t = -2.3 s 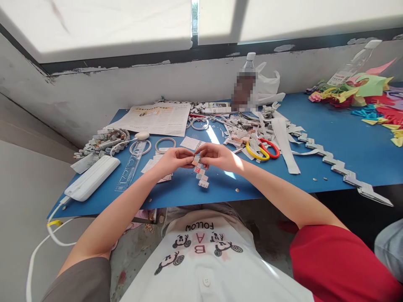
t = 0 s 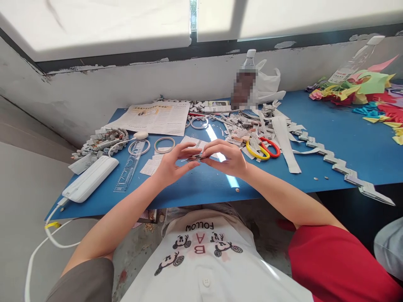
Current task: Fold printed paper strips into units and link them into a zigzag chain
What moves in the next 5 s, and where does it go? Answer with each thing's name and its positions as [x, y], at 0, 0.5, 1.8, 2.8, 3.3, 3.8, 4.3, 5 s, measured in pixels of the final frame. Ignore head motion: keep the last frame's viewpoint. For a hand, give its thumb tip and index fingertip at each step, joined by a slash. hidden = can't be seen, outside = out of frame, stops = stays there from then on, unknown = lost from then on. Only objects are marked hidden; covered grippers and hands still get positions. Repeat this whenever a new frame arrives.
short zigzag paper chain: [197, 158] [191, 172] [190, 167] [192, 165] [188, 175] [186, 159] [162, 162] [159, 163]
printed paper strip: [194, 143] [194, 143] [194, 143] [194, 143] [194, 143] [194, 143] [197, 148] [209, 160]
left hand: [198, 164]/[197, 150] [199, 164]/[202, 165] [196, 158]/[197, 159] [199, 164]/[197, 170] [201, 163]/[197, 170] [192, 155]/[191, 158] [162, 158]/[158, 165] [169, 140]/[174, 137]
right hand: [203, 163]/[202, 159] [197, 158]/[201, 160] [198, 157]/[200, 159] [196, 158]/[203, 161] [193, 167]/[205, 169] [202, 141]/[202, 157] [205, 149]/[207, 147] [209, 160]/[210, 161]

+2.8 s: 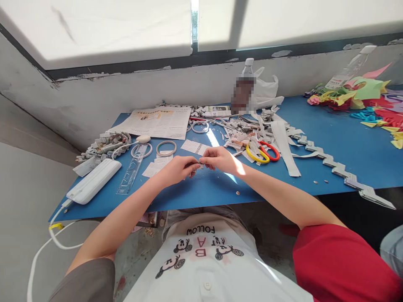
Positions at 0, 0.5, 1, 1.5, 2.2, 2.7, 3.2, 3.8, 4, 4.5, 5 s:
short zigzag paper chain: [194, 168] [190, 177] [187, 162] [165, 165] [161, 166] stops
printed paper strip: [196, 148] [196, 148] [196, 148] [199, 151] [211, 162] [203, 179] [201, 176] [203, 175] stops
left hand: [201, 167]/[198, 173] [202, 166]/[199, 173] [194, 158]/[193, 161] [164, 161]/[161, 168] [172, 143]/[177, 141] [198, 172]/[198, 175] [183, 178]/[193, 180] [191, 176]/[192, 177] [189, 179]/[188, 181] [180, 189]/[183, 193] [195, 182]/[198, 182]
right hand: [197, 161]/[204, 164] [194, 169]/[206, 172] [204, 145]/[203, 160] [207, 152]/[208, 150] [210, 162]/[211, 164] [210, 174]/[210, 172] [220, 173]/[219, 178] [218, 175]/[218, 175] [221, 173]/[221, 176] [226, 183]/[226, 185] [220, 178]/[219, 182]

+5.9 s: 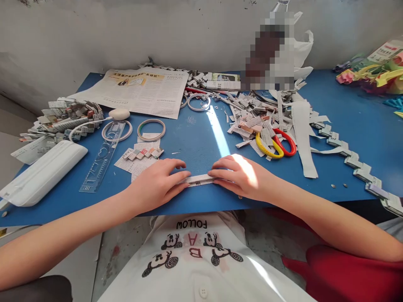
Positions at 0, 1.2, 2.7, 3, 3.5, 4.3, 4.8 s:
printed paper strip: [200, 180] [199, 175] [205, 177] [204, 177] [207, 174] [201, 161] [200, 158]
left hand: [186, 183]/[189, 176] [190, 172]/[191, 172] [171, 186]/[188, 180] [173, 197]/[187, 185] [198, 204]/[193, 176] [198, 169]/[199, 167] [188, 164]/[192, 171]
right hand: [217, 180]/[210, 178] [209, 167]/[207, 168] [228, 167]/[225, 173] [231, 179]/[226, 180] [201, 206]/[190, 180] [207, 164]/[205, 163] [207, 163]/[204, 167]

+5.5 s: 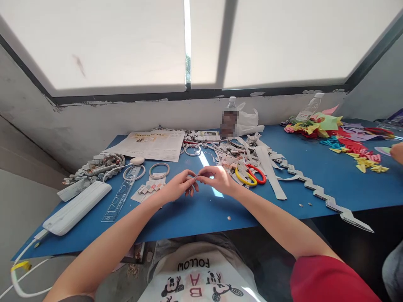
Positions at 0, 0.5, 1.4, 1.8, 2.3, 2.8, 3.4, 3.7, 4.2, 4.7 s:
printed paper strip: [194, 178] [201, 187] [198, 188] [198, 185] [193, 168] [194, 169] [200, 181] [200, 180] stops
left hand: [199, 179]/[197, 181] [202, 188]/[195, 199] [202, 187]/[191, 197] [201, 185]/[193, 196] [193, 174]/[196, 172] [195, 173]/[189, 184] [196, 186]/[183, 192] [198, 180]/[195, 189] [199, 177]/[195, 186] [199, 178]/[197, 182]
right hand: [196, 178]/[199, 180] [205, 187]/[200, 188] [196, 189]/[201, 191] [197, 183]/[203, 189] [203, 171]/[207, 177] [203, 172]/[201, 174] [204, 181]/[201, 181] [205, 181]/[204, 182] [198, 183]/[201, 181] [197, 180]/[200, 177]

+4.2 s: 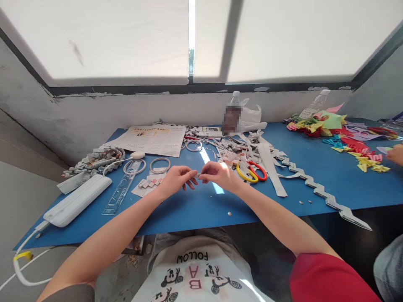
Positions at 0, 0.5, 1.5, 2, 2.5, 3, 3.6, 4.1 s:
left hand: [200, 172]/[196, 181] [200, 173]/[198, 178] [200, 174]/[200, 176] [202, 177]/[205, 179] [204, 178]/[206, 171] [204, 180]/[203, 182] stops
right hand: [199, 178]/[202, 176] [198, 175]/[201, 172] [198, 173]/[203, 183] [194, 182]/[203, 183] [198, 181]/[200, 181] [198, 180]/[195, 181] stops

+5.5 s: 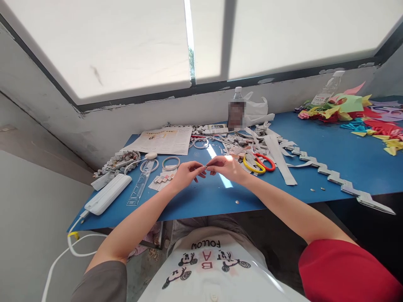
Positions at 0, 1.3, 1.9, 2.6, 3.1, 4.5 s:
short zigzag paper chain: [164, 179] [170, 176] [193, 180] [195, 178] [198, 174] [204, 168]
printed paper strip: [206, 167] [206, 176] [203, 169] [204, 171] [204, 169] [208, 167]
left hand: [208, 168]/[206, 172] [183, 170]/[183, 164] [202, 169]/[201, 163] [202, 169]/[201, 165] [204, 170]/[200, 168] [204, 170]/[205, 169]
right hand: [205, 170]/[207, 169] [206, 179]/[207, 176] [205, 172]/[204, 176] [205, 171]/[204, 174] [205, 171]/[205, 174] [210, 170]/[207, 171]

